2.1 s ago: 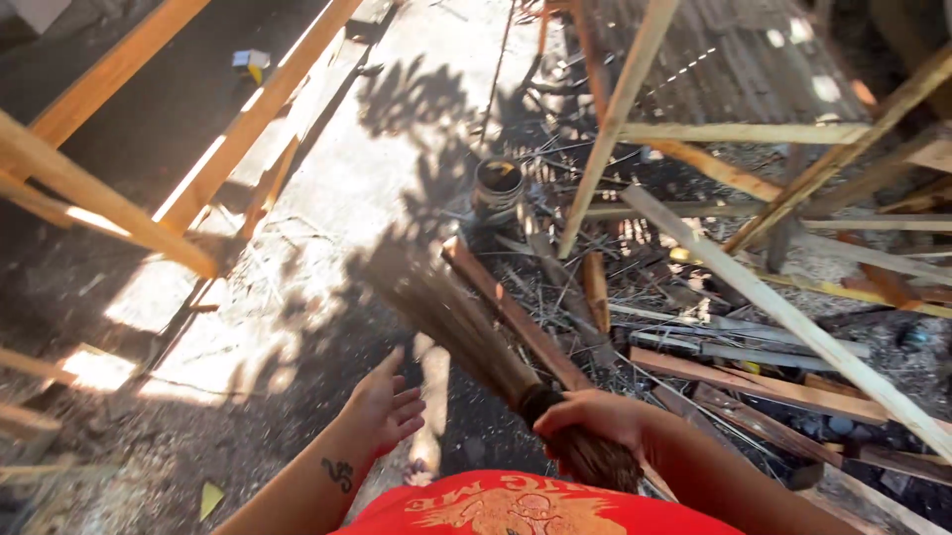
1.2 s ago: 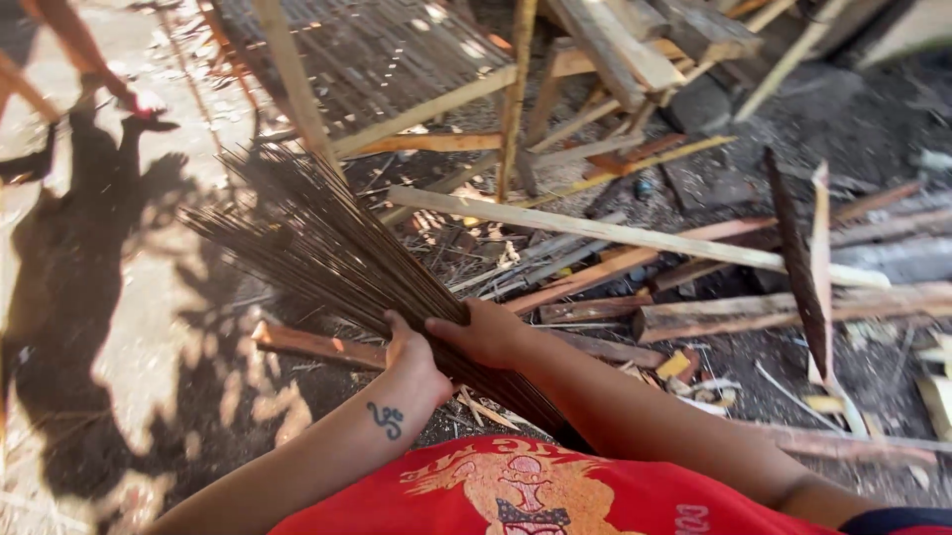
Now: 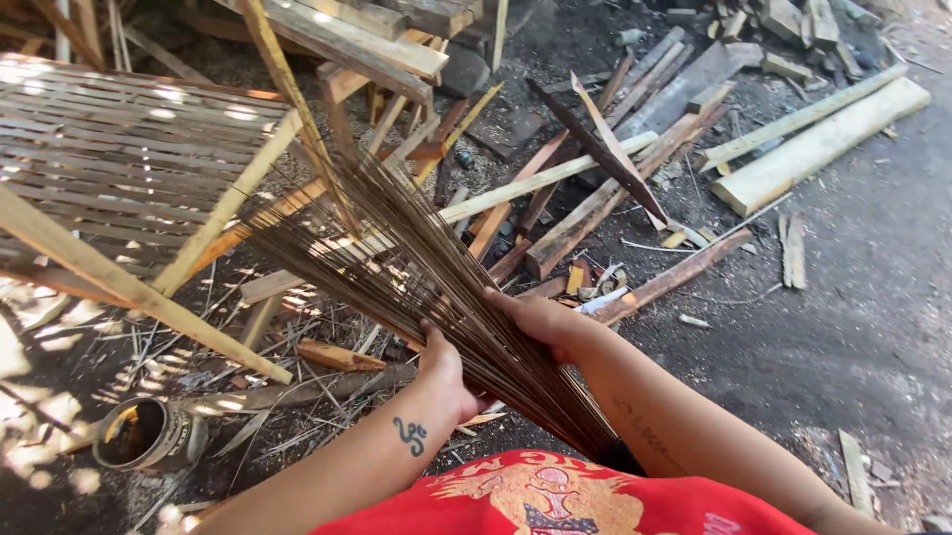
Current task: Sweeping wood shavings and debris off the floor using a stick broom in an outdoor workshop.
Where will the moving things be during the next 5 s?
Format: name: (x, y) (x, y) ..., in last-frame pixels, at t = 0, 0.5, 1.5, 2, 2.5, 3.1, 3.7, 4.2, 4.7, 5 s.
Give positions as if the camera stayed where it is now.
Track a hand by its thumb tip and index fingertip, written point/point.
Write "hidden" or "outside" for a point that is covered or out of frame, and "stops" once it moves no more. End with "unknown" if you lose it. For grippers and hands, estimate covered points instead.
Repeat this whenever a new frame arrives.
stick broom with black binding: (446, 305) (382, 323) (324, 464) (307, 466) (304, 522) (329, 479) outside outside outside outside
left hand: (425, 319)/(473, 335) (398, 332)/(439, 345) (357, 469)/(398, 439) (353, 454)/(410, 442) (330, 515)/(383, 501) (395, 449)/(418, 439) outside outside outside outside
right hand: (489, 290)/(482, 333) (427, 338)/(449, 339) (365, 400)/(389, 433) (366, 400)/(395, 415) (427, 419)/(442, 424) (402, 411)/(419, 425) (515, 447)/(499, 431) (499, 504)/(484, 496) outside/(440, 533) outside

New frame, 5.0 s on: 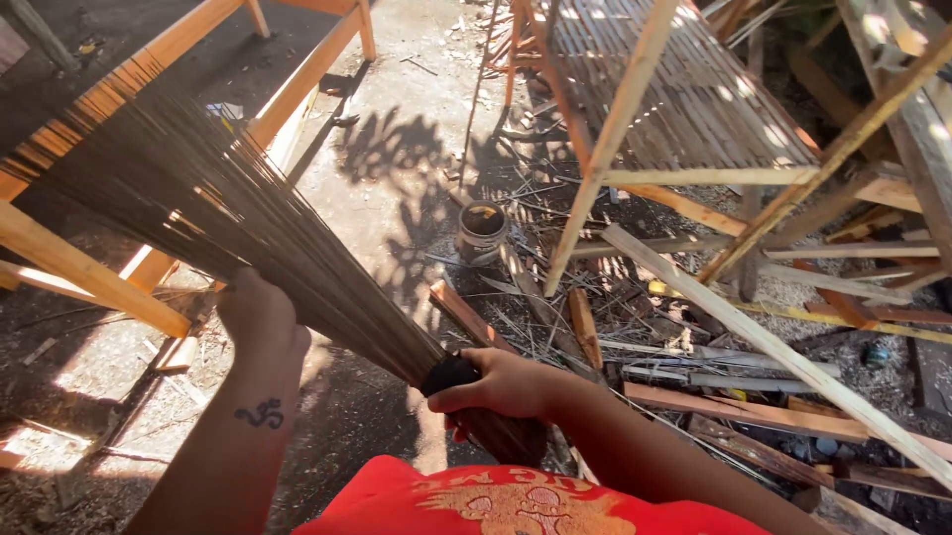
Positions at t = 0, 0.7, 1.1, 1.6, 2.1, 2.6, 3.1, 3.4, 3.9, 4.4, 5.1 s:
stick broom with black binding: (320, 282) (285, 266) (236, 431) (357, 317) (204, 395) (298, 303) (355, 230) (309, 196) (274, 178) (232, 168) (268, 116)
left hand: (252, 269)/(268, 266) (198, 253)/(213, 250) (179, 325)/(191, 325) (44, 176)/(49, 169) (255, 295)/(271, 298) (265, 320)/(266, 336) (260, 266)/(264, 276) (256, 229)/(274, 250) (190, 185)/(204, 205) (207, 176)/(216, 195) (265, 118)/(268, 136)
right hand: (433, 402)/(439, 393) (268, 310)/(272, 324) (228, 401)/(229, 415) (356, 324)/(350, 338) (260, 390)/(257, 404) (287, 336)/(281, 349) (360, 230)/(350, 237) (287, 209)/(277, 219) (283, 182)/(276, 182) (232, 173)/(225, 182) (271, 120)/(262, 128)

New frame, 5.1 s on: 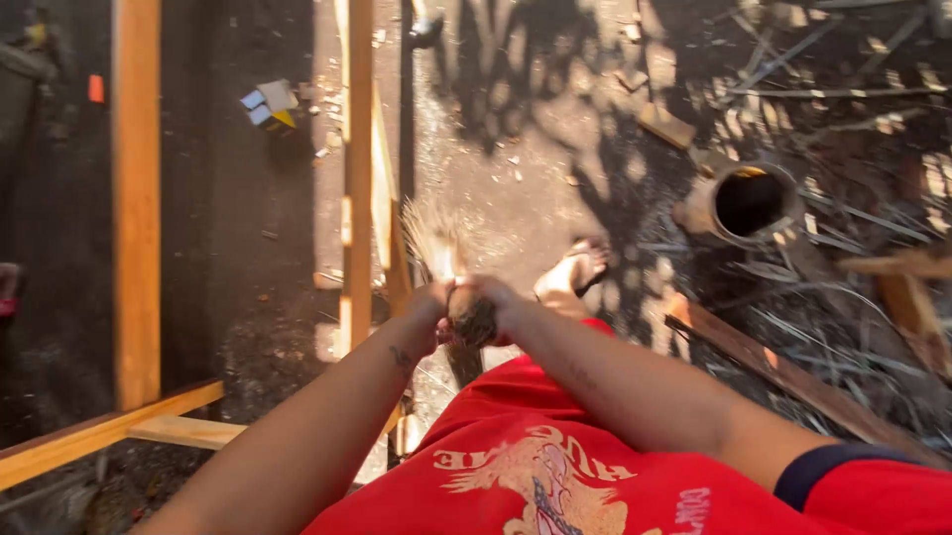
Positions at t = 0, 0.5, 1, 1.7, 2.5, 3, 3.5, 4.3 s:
stick broom with black binding: (451, 267) (586, 120) (627, 33) outside outside (657, 10) (678, 74) (590, 400)
left hand: (450, 276)/(459, 290) (482, 149)/(491, 165) (435, 87)/(445, 112) outside outside outside outside/(568, 14) (735, 31)/(720, 35)
right hand: (463, 278)/(453, 294) (551, 162)/(543, 173) (626, 41)/(610, 56) outside outside (685, 25)/(658, 36) (699, 79)/(674, 96) (558, 391)/(536, 385)

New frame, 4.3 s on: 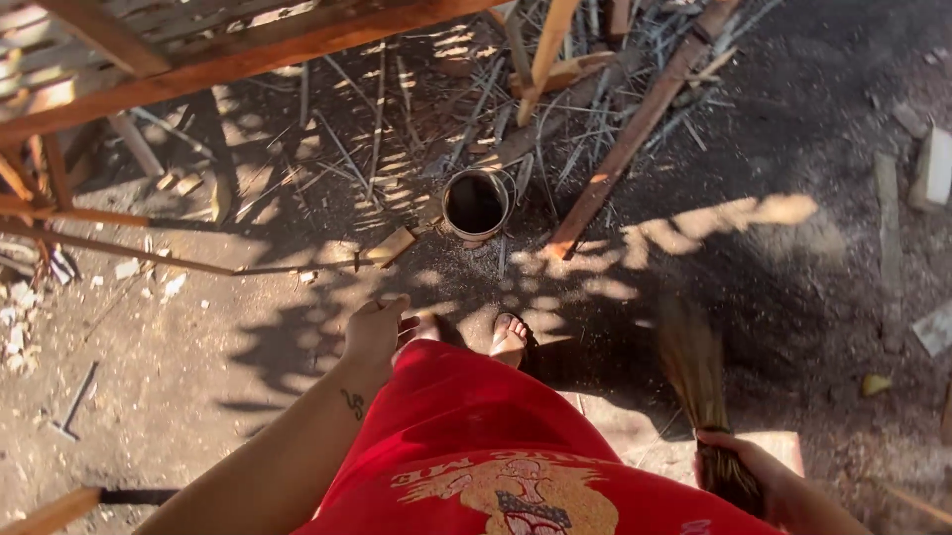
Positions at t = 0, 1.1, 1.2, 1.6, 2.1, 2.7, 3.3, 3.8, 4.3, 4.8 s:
stick broom with black binding: (704, 401) (769, 225) (831, 199) (913, 89) (796, 150) (792, 135) (951, 93) outside outside (802, 1)
long reddish-brown wooden plank: (662, 92) (662, 92) (662, 92) (662, 92) (585, 180) (596, 161) (710, 25) outside outside outside
left hand: (404, 298)/(404, 308) (521, 186)/(524, 201) (546, 180)/(549, 195) (642, 179)/(635, 191) (589, 217)/(569, 208) (591, 211)/(570, 186) (696, 121)/(652, 97) (714, 19)/outside outside outside
right hand: (700, 434)/(694, 452) (709, 278)/(697, 291) (748, 258)/(736, 270) (798, 203)/(793, 208) (766, 197)/(770, 205) (762, 185)/(766, 191) (839, 182)/(835, 193) outside outside (740, 69)/(741, 82)

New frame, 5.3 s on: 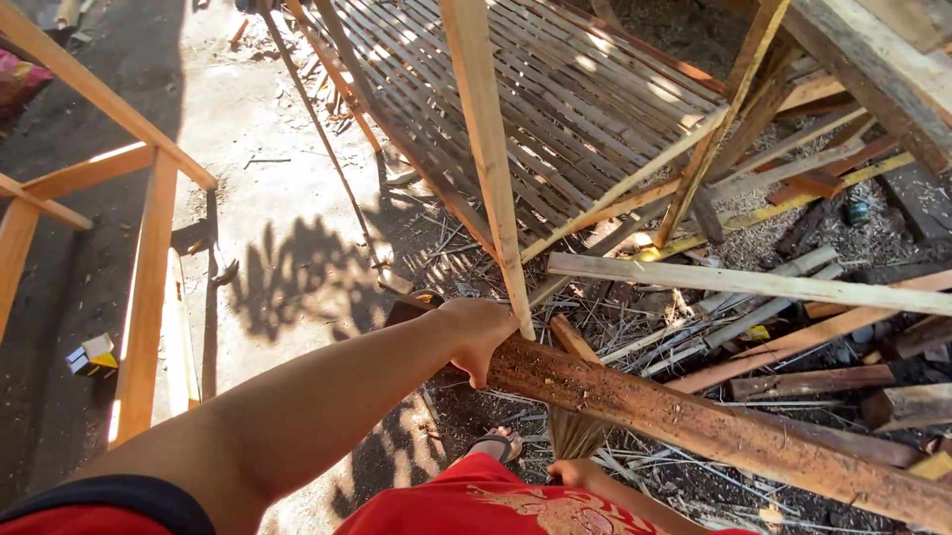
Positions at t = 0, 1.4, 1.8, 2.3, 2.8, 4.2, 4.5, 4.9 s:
stick broom with black binding: (573, 443) (553, 492) (553, 492) (553, 492) (553, 492) (567, 463) (408, 434) (459, 434)
long reddish-brown wooden plank: (677, 419) (684, 447) (615, 440) (785, 408) outside stops
left hand: (476, 390)/(498, 336) (446, 432)/(465, 376) (341, 424)/(374, 378) (543, 418)/(553, 379) outside (427, 394)/(435, 421) (393, 403)/(421, 433) outside/(358, 517)
right hand: (555, 479)/(553, 477) (812, 485)/(778, 472) (699, 460)/(668, 470) outside outside (537, 467)/(520, 480) (407, 424)/(390, 438) (417, 434)/(415, 452)

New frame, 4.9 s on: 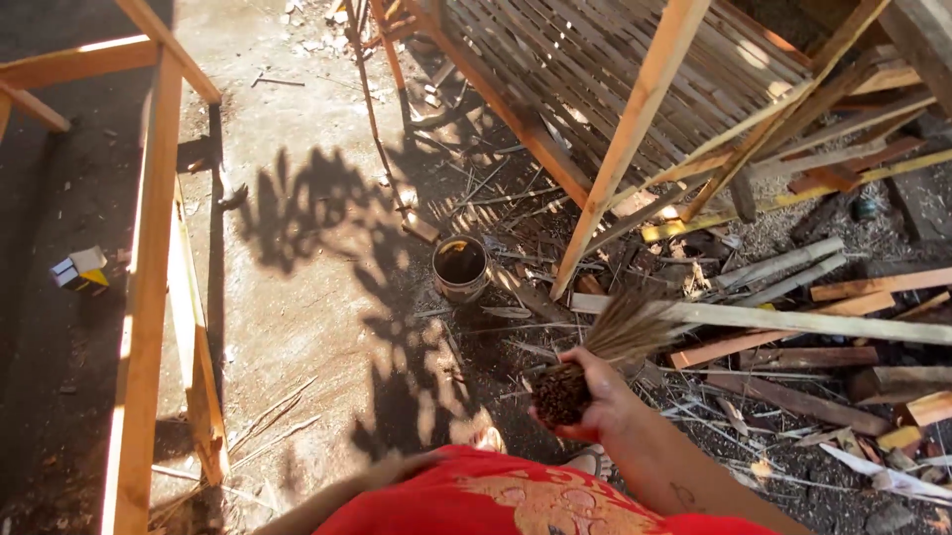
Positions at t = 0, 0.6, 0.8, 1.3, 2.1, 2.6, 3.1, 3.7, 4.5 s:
stick broom with black binding: (595, 357) (541, 354) (468, 379) (512, 370) (491, 317) (611, 416) (739, 512) outside outside
left hand: (440, 463)/(452, 436) (438, 480)/(440, 478) (390, 401)/(387, 405) (405, 410)/(403, 417) (402, 358)/(401, 363) (506, 367)/(510, 377) (635, 455)/(635, 463) (763, 497)/(759, 505) (875, 493)/(870, 505)
right hand: (557, 354)/(544, 372) (527, 365)/(513, 390) (453, 397)/(446, 423) (544, 360)/(531, 373) (518, 314)/(511, 324) (628, 437)/(614, 449) outside outside outside

